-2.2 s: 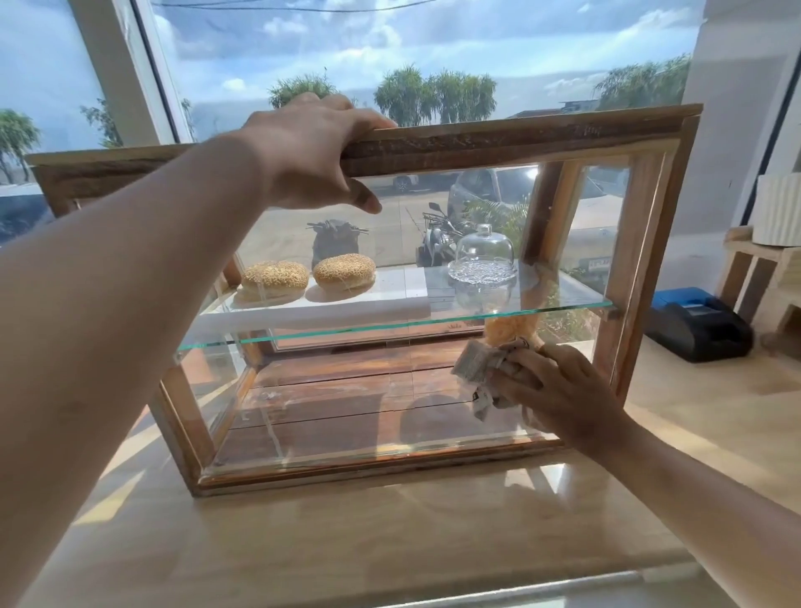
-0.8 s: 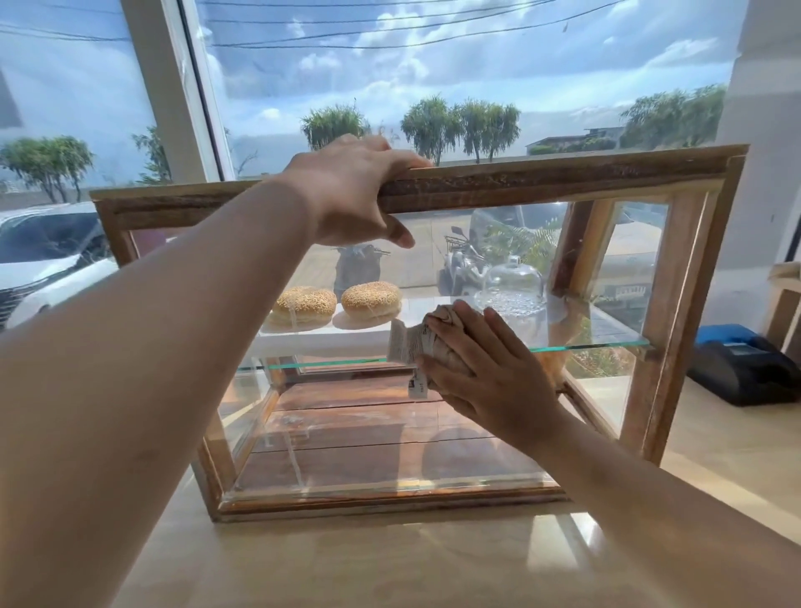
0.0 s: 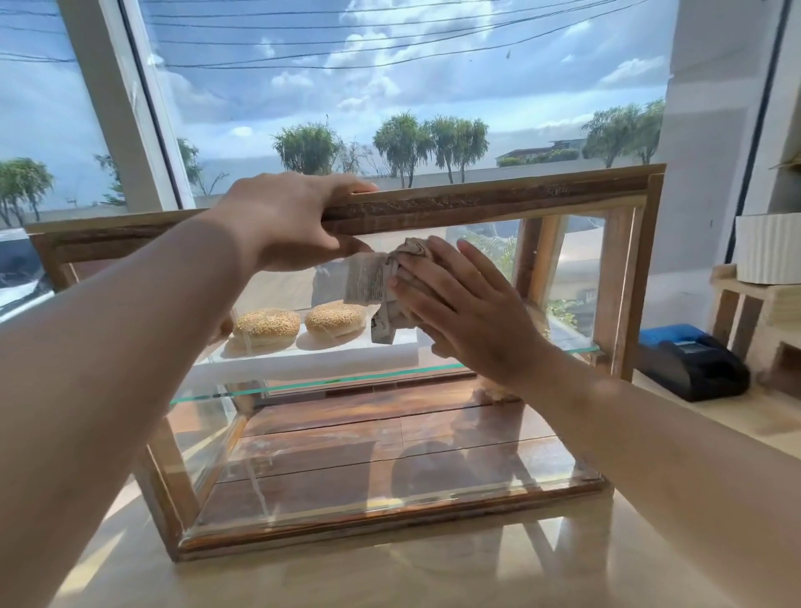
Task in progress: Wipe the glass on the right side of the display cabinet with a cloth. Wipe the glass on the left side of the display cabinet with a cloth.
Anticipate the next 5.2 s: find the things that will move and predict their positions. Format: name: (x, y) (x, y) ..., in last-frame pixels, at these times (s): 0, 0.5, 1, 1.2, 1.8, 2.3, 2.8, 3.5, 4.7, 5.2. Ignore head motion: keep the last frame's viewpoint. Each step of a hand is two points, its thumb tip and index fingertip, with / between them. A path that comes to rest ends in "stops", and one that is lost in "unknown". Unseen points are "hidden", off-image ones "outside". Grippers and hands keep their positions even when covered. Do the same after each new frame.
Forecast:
beige cleaning cloth: (394, 286) (598, 245) (579, 391) (577, 399) (547, 360) (545, 342) (372, 350) (399, 362) (483, 495) (484, 530)
left hand: (374, 244)/(382, 181) (385, 248)/(384, 182) (385, 248)/(384, 184) (384, 248)/(384, 184) (386, 249)/(385, 185) (384, 244)/(384, 177) (383, 243)/(379, 177) (386, 244)/(380, 184) (382, 246)/(375, 183) (415, 321)/(398, 243)
right hand: (424, 300)/(402, 268) (600, 270)/(619, 229) (568, 407)/(590, 370) (566, 427)/(587, 383) (541, 366)/(543, 331) (532, 359)/(537, 313) (367, 367)/(353, 333) (420, 365)/(391, 338) (508, 505)/(471, 475) (498, 562)/(461, 512)

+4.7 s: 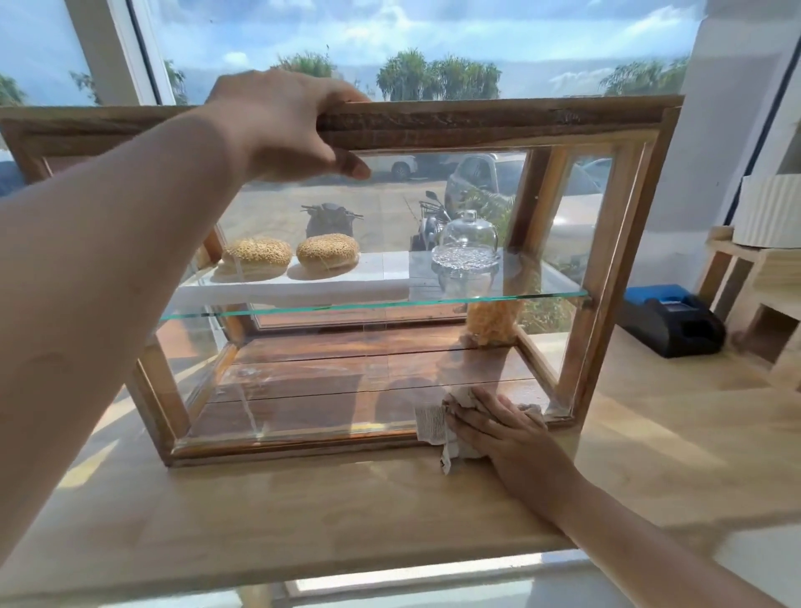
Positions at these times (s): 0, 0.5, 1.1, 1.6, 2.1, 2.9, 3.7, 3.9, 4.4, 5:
beige cleaning cloth: (461, 424) (459, 452) (496, 448) (401, 463) (339, 480) (296, 264) (286, 226) (222, 225) (280, 245) (224, 231)
left hand: (379, 164)/(375, 94) (408, 244)/(396, 160) (515, 494)/(505, 434) (416, 491)/(404, 466) (354, 500)/(345, 464) (299, 248)/(272, 218) (319, 198)/(296, 183) (251, 194)/(220, 186) (312, 222)/(286, 198) (239, 207)/(207, 189)
right hand: (483, 433)/(451, 406) (469, 479)/(439, 437) (535, 448)/(519, 445) (470, 462)/(464, 445) (356, 267)/(367, 270) (323, 101)/(372, 114) (329, 98)/(373, 111) (323, 112)/(377, 113) (325, 153)/(379, 106) (327, 145)/(377, 108)

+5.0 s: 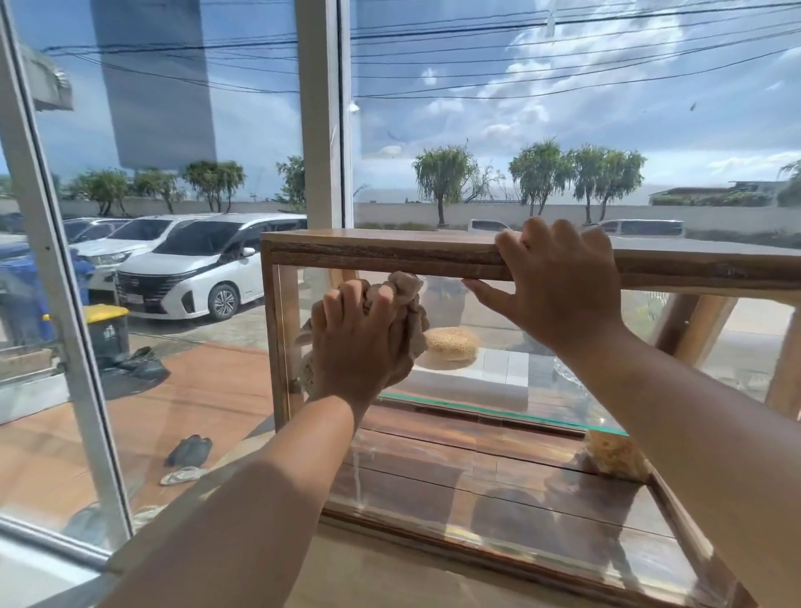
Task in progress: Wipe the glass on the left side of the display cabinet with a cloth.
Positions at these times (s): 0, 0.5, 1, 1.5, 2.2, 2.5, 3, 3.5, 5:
beige cleaning cloth: (378, 328) (383, 324) (384, 323) (348, 319) (356, 319) (370, 321) (405, 329) (343, 315) (314, 316)
left hand: (393, 310)/(373, 296) (398, 309)/(373, 297) (413, 311)/(387, 293) (356, 307)/(330, 297) (380, 310)/(356, 295) (386, 315)/(347, 298) (420, 310)/(391, 298) (343, 298)/(315, 292) (332, 298)/(302, 300)

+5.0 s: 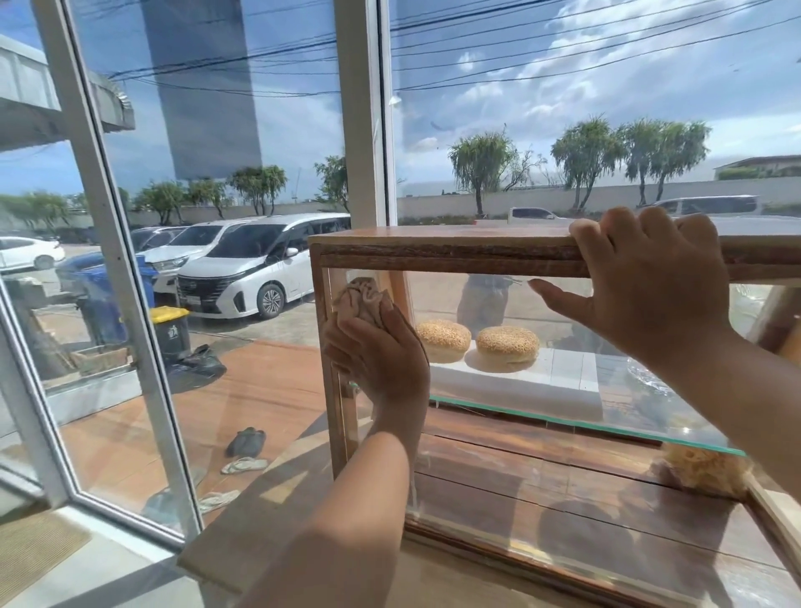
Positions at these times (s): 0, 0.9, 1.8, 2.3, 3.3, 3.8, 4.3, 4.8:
beige cleaning cloth: (365, 320) (441, 341) (514, 367) (402, 365) (368, 370) (483, 408) (448, 391) (445, 360)
left hand: (383, 300)/(352, 303) (469, 347)/(456, 317) (543, 376)/(526, 346) (421, 365)/(394, 341) (385, 363)/(355, 342) (502, 415)/(484, 385) (461, 401)/(447, 368) (462, 365)/(448, 335)

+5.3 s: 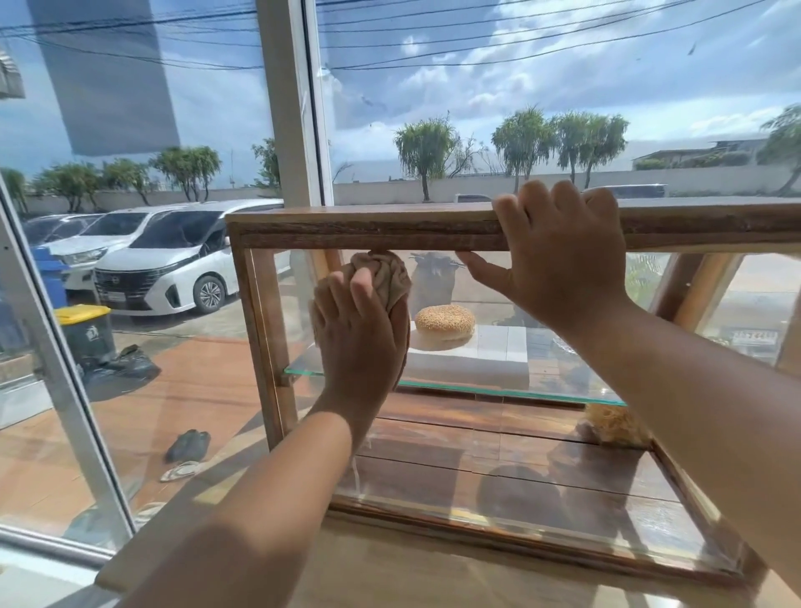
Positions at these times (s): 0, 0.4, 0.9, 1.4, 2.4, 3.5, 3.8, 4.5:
beige cleaning cloth: (376, 293) (369, 308) (359, 395) (417, 424) (365, 466) (354, 500) (351, 506) (395, 525)
left hand: (395, 290)/(364, 271) (387, 304)/(356, 283) (376, 398)/(351, 372) (439, 431)/(428, 406) (348, 417)/(326, 429) (371, 511)/(370, 487) (365, 505)/(350, 486) (408, 545)/(414, 517)

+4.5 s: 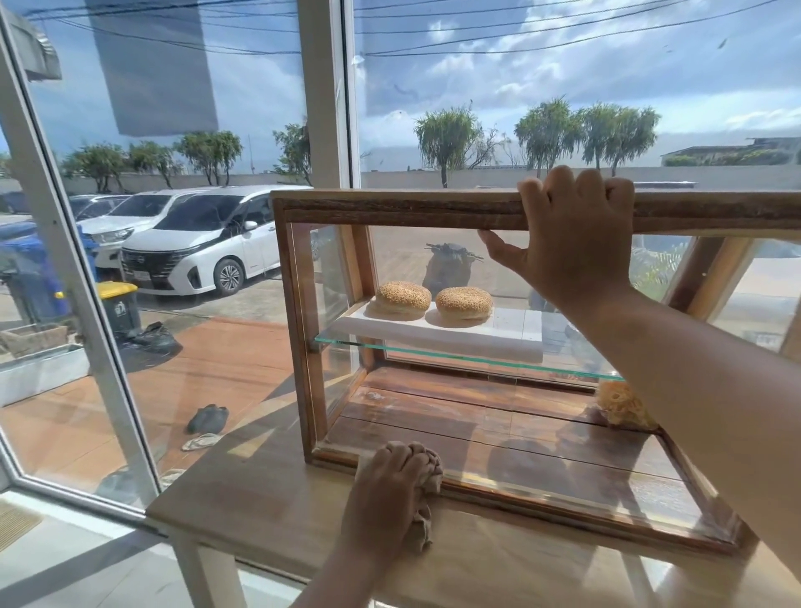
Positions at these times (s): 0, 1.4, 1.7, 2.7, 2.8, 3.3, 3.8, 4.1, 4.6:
beige cleaning cloth: (411, 483) (440, 522) (317, 486) (347, 451) (351, 463) (361, 341) (398, 286) (435, 410) (454, 284)
left hand: (422, 501)/(428, 477) (458, 497)/(441, 490) (336, 456)/(323, 447) (344, 428)/(327, 417) (350, 440)/(333, 431) (368, 325)/(345, 311) (400, 261)/(376, 246) (457, 415)/(432, 390) (474, 263)/(438, 252)

